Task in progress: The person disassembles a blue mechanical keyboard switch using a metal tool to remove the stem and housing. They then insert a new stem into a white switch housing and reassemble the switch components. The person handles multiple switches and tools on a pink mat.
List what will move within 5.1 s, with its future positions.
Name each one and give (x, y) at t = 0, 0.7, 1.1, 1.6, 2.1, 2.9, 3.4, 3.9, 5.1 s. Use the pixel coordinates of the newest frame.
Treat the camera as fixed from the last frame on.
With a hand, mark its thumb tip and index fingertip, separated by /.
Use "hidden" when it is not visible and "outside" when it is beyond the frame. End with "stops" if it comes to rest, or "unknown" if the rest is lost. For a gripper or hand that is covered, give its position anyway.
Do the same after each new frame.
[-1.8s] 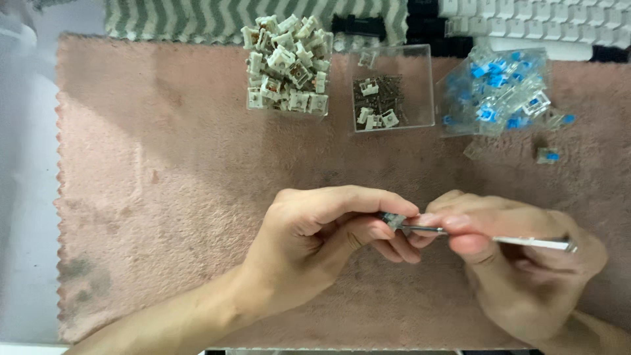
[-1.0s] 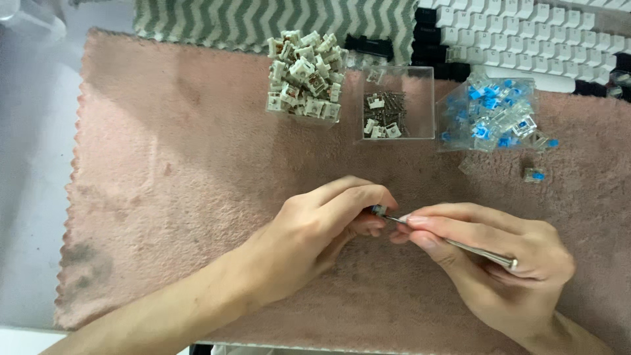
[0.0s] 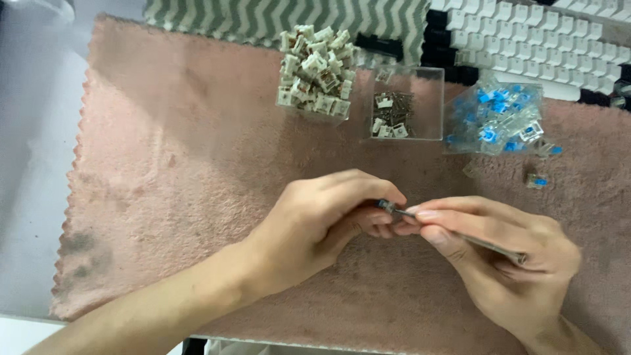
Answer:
small metal screwdriver: (461, 237) (472, 218) (470, 227) (461, 234) (406, 233) (458, 240) (430, 244) (436, 242) (453, 216)
white switch bottom housing: (389, 206) (397, 199) (399, 206) (397, 241) (388, 229) (388, 233) (375, 222) (375, 231) (385, 217)
clear switch top with blue stem: (382, 204) (388, 199) (390, 204) (390, 237) (381, 227) (378, 231) (367, 221) (368, 229) (358, 213)
left hand: (384, 213)/(397, 206) (393, 222)/(408, 191) (396, 225)/(409, 200) (393, 255)/(415, 238) (388, 241)/(400, 221) (387, 252)/(397, 231) (373, 241)/(384, 216) (376, 243)/(386, 227) (382, 237)/(396, 211)
right hand: (429, 233)/(424, 221) (440, 216)/(442, 206) (430, 221)/(428, 212) (424, 244)/(416, 235) (420, 242)/(408, 235) (414, 234)/(407, 226) (402, 231)/(400, 223) (400, 230)/(397, 233) (424, 214)/(420, 205)

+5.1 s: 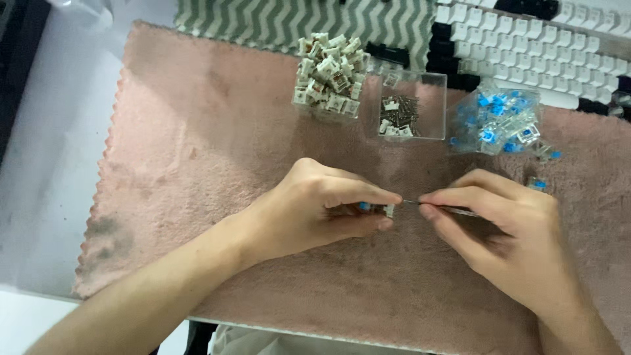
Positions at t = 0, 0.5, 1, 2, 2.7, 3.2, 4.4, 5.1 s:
small metal screwdriver: (454, 209) hidden hidden (426, 199) stops
white switch bottom housing: (389, 210) (395, 210) (408, 211) (439, 227) (437, 228) (421, 236) (415, 227) (444, 219)
clear switch top with blue stem: (365, 206) (375, 208) (372, 201) (387, 188) (387, 205) (389, 216) (382, 208) hidden
left hand: (387, 228)/(400, 204) (393, 229)/(394, 191) (389, 219)/(391, 189) (393, 218)/(405, 186) (405, 230)/(409, 210) (409, 229)/(416, 219) (397, 217)/(404, 214) (395, 227)/(393, 220)
right hand: (427, 210)/(423, 202) (401, 231)/(401, 214) (414, 225)/(420, 214) (437, 245)/(457, 236) (436, 248)/(493, 215) (417, 259)/(470, 222) (410, 247)/(445, 227) (453, 234)/(462, 202)

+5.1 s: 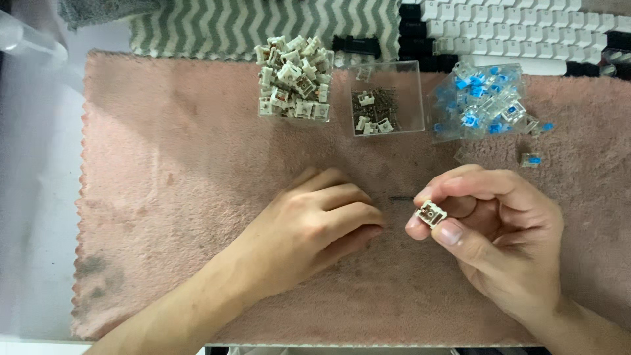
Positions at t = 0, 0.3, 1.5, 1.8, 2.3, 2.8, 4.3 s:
white switch bottom housing: (431, 214) (433, 213) (423, 220) (412, 225) (407, 241) (407, 238) (404, 224)
left hand: (381, 230)/(379, 222) (378, 229)/(375, 221) (393, 236)/(400, 206) (393, 235)/(393, 216) (394, 249)/(387, 233) (390, 248)/(385, 231) (384, 231)/(384, 216)
right hand: (442, 229)/(448, 195) (444, 228)/(451, 194) (432, 234)/(442, 202) (418, 243)/(424, 206) (405, 255)/(413, 233) (408, 251)/(418, 229) (401, 246)/(406, 211)

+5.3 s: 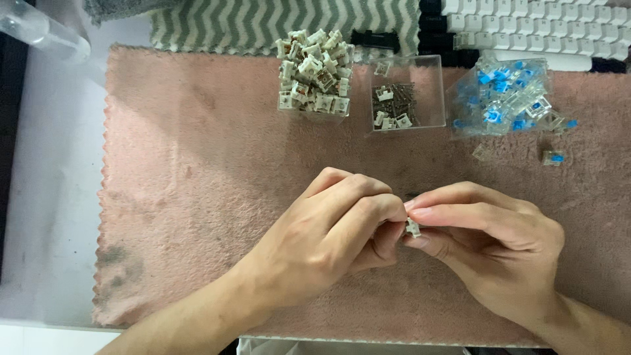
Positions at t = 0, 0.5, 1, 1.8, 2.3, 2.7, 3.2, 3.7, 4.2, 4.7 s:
small metal screwdriver: (425, 194) (425, 194) (425, 194) (425, 194) (425, 194) (425, 194) (425, 194) (425, 194) (465, 203) (479, 216)
white switch bottom housing: (412, 228) (409, 230) (417, 214) (411, 246) (407, 246) (412, 241) (420, 235) (407, 230) (385, 181) (397, 184)
left hand: (399, 218)/(399, 215) (394, 218)/(395, 218) (392, 213)/(396, 208) (401, 234)/(399, 229) (403, 248)/(402, 227) (400, 237)/(397, 227) (409, 231)/(404, 223) (396, 235)/(391, 220) (379, 177)/(369, 181) (390, 192)/(399, 181)
right hand: (408, 241)/(416, 221) (408, 243)/(412, 222) (417, 235)/(422, 208) (411, 256)/(421, 241) (412, 253)/(418, 243) (411, 253)/(419, 236) (415, 250)/(424, 229) (409, 258)/(419, 219) (473, 208)/(461, 196) (475, 221)/(452, 202)

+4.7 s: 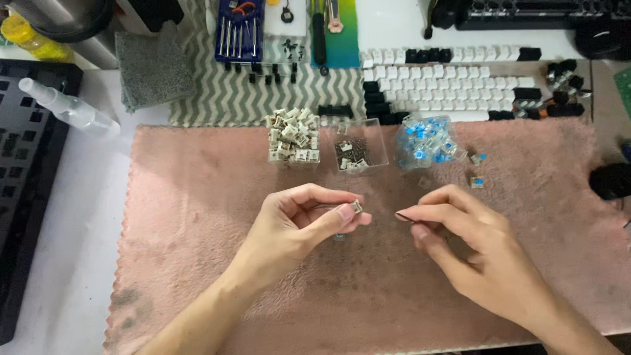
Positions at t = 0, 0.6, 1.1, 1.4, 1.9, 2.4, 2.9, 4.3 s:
small metal screwdriver: (410, 220) (450, 271) (427, 267) (426, 266) (421, 266) (394, 256) (418, 265) (395, 256)
white switch bottom housing: (356, 206) (372, 230) (385, 250) (385, 255) stops
left hand: (352, 212)/(358, 205) (377, 260)/(391, 251) (379, 262)/(383, 260) (383, 262)/(382, 241) (384, 262)/(390, 251) stops
right hand: (417, 230)/(399, 217) (426, 270)/(420, 265) (408, 266)/(407, 260) (406, 263)/(403, 259) (402, 263)/(399, 258) stops

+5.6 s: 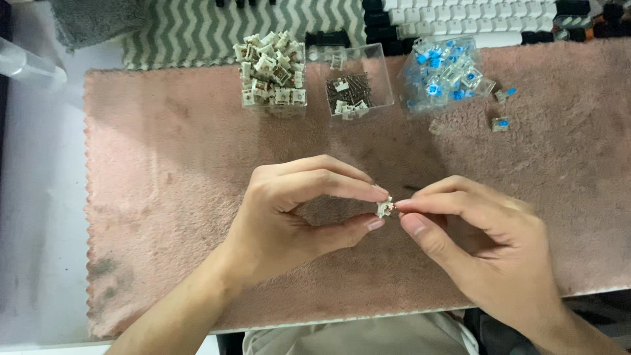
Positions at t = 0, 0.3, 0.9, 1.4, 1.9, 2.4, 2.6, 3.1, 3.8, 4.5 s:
white switch bottom housing: (385, 207) (387, 215) (378, 206) (378, 201) (376, 199) (380, 207) (380, 207) (378, 209) (380, 210) (378, 191)
left hand: (383, 222)/(383, 200) (385, 225)/(388, 205) (376, 220)/(387, 199) (378, 223)/(382, 199) (377, 220)/(378, 196) (378, 226)/(384, 199) (377, 226)/(384, 199) (376, 224)/(382, 206) (377, 227)/(385, 203) (373, 208)/(379, 172)
right hand: (404, 219)/(397, 212) (401, 210)/(399, 216) (397, 204)/(395, 219) (393, 196)/(395, 204) (390, 198)/(382, 206) (396, 205)/(392, 217) (396, 207)/(392, 216) (392, 207)/(388, 216) (393, 208)/(390, 219) (396, 189)/(392, 195)

